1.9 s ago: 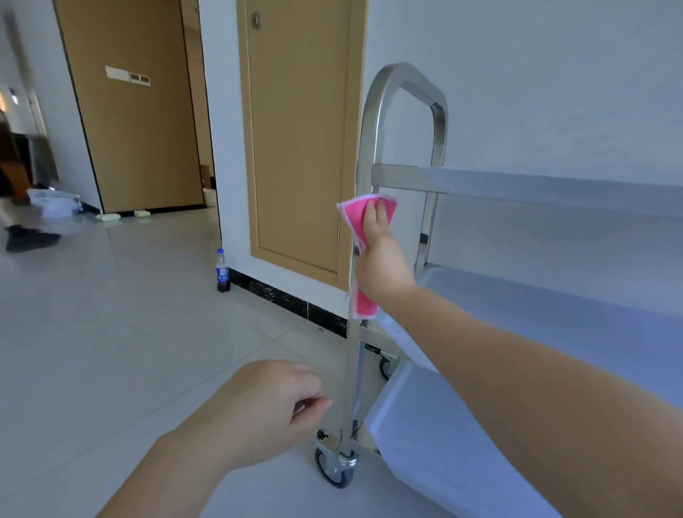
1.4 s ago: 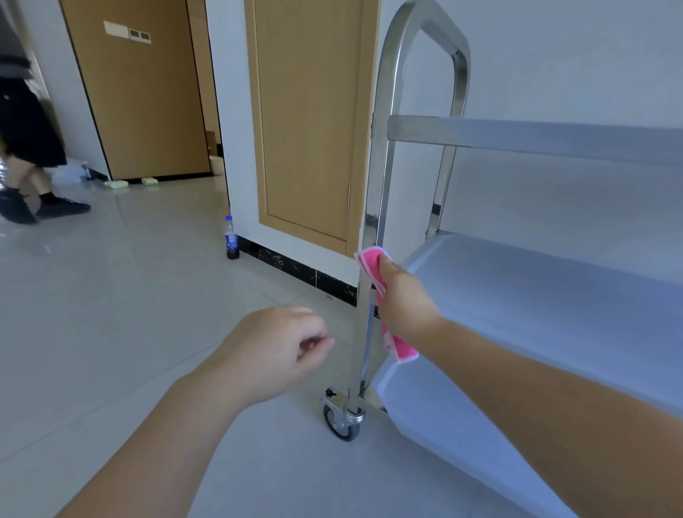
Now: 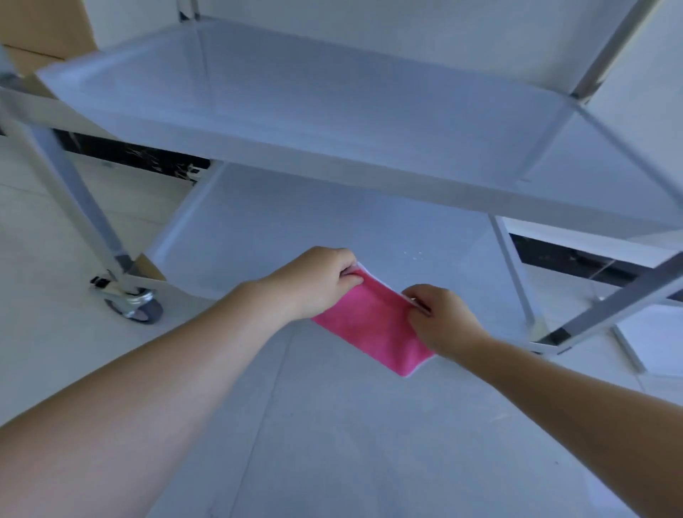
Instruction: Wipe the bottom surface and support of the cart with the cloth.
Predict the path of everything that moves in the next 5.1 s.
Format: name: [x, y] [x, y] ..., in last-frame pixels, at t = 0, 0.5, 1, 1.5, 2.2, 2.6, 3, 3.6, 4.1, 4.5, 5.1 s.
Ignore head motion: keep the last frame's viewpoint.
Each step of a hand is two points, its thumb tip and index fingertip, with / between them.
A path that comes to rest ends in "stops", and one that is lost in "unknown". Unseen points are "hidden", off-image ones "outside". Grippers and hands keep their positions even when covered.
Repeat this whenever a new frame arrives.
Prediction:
pink cleaning cloth: [374, 324] [452, 302] [466, 311] [475, 276] [475, 235] [466, 219] [444, 250] [436, 305] [435, 274] [440, 224] [417, 225]
left hand: [362, 273]/[345, 282] [410, 311]/[406, 293] [402, 310]/[406, 293] [402, 307]/[407, 291] [386, 299]/[394, 277] [378, 298]/[381, 283] [379, 299]/[384, 280] [379, 298]/[383, 283] [375, 294]/[377, 289] [330, 285]/[325, 274] [329, 286]/[327, 275]
right hand: [417, 312]/[398, 308] [474, 310]/[458, 290] [462, 315]/[450, 288] [466, 271]/[461, 251] [465, 231]/[465, 216] [455, 214]/[457, 202] [437, 246]/[432, 227] [425, 310]/[413, 282] [427, 272]/[417, 248] [431, 223]/[430, 205] [406, 222]/[405, 205]

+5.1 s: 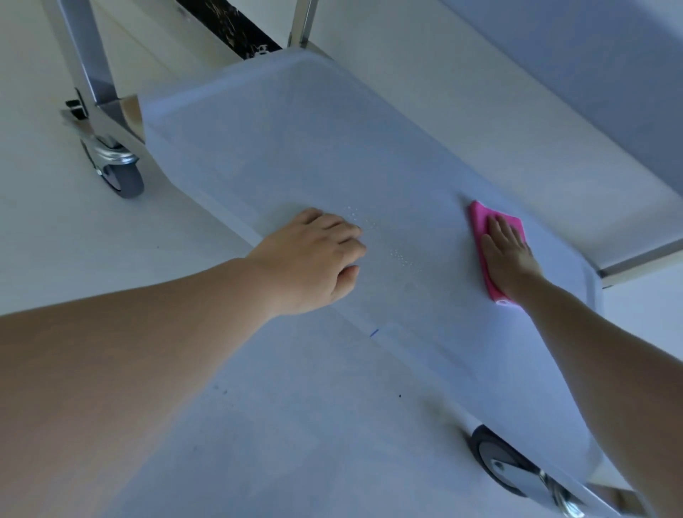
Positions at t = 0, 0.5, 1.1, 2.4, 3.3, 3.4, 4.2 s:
pink cleaning cloth: [494, 248] [441, 302] [412, 323] [448, 180] [332, 249] [329, 249] [373, 165]
left hand: [352, 263]/[356, 249] [350, 263]/[344, 259] [315, 235]/[318, 228] [283, 206]/[296, 206] [247, 180]/[270, 175] [218, 149]/[236, 143] [215, 147]/[238, 144]
right hand: [483, 237]/[491, 217] [424, 293]/[427, 253] [404, 315]/[404, 269] [430, 201]/[445, 166] [318, 247]/[327, 207] [316, 246]/[321, 205] [356, 150]/[360, 126]

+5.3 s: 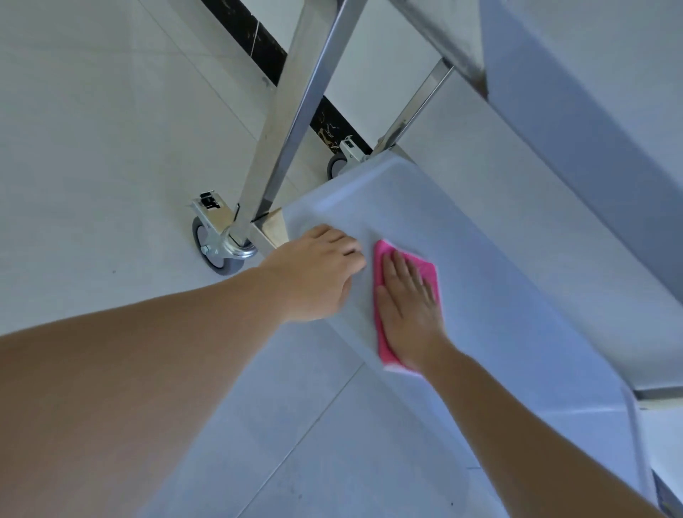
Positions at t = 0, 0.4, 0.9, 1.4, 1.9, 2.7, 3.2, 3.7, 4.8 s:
pink cleaning cloth: [403, 304] [397, 320] [388, 294] [410, 223] [396, 181] [319, 270] [278, 234] [292, 236] [492, 442]
left hand: [349, 273]/[358, 265] [325, 280]/[334, 267] [315, 288]/[335, 266] [311, 282]/[331, 261] [311, 280]/[328, 262] [95, 315]/[161, 309] [98, 345]/[155, 333] [181, 354]/[221, 346] [386, 496]/[401, 490]
right hand: [385, 286]/[387, 251] [377, 299]/[379, 261] [368, 281]/[370, 245] [390, 236]/[397, 196] [375, 189]/[382, 162] [291, 271]/[290, 220] [258, 275]/[221, 233] [271, 289]/[248, 244] [473, 489]/[438, 440]

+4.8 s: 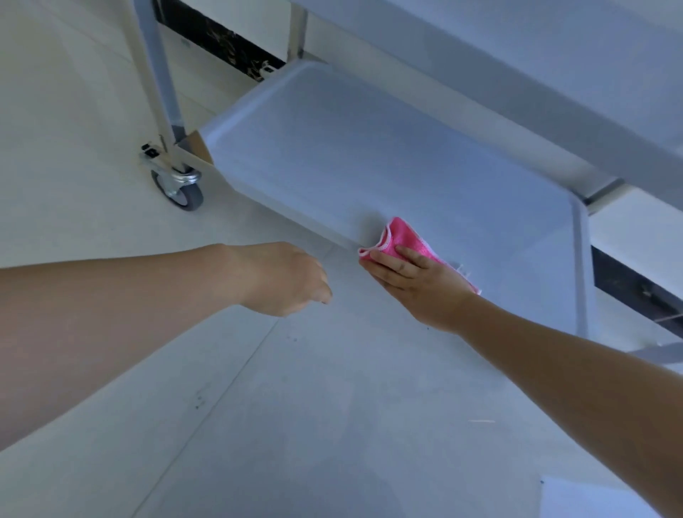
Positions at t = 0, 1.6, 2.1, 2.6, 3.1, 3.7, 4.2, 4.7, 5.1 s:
pink cleaning cloth: [409, 251] hidden hidden [595, 346] [380, 271] [274, 260] [164, 108] outside outside

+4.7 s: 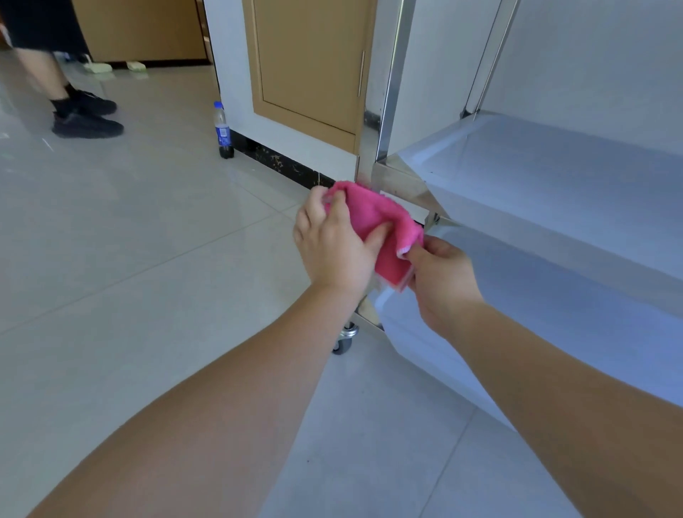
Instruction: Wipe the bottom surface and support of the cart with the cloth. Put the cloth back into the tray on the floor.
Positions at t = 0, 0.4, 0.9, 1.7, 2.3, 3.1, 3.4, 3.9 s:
pink cleaning cloth: [376, 226] [387, 215] [367, 296] [341, 140] hidden hidden hidden outside
left hand: [386, 222]/[343, 195] [385, 191]/[365, 189] [364, 286]/[354, 276] [350, 87]/[338, 88] unknown
right hand: [401, 244]/[396, 242] [452, 290]/[444, 282] [459, 353]/[446, 350] [372, 146]/[350, 119] unknown

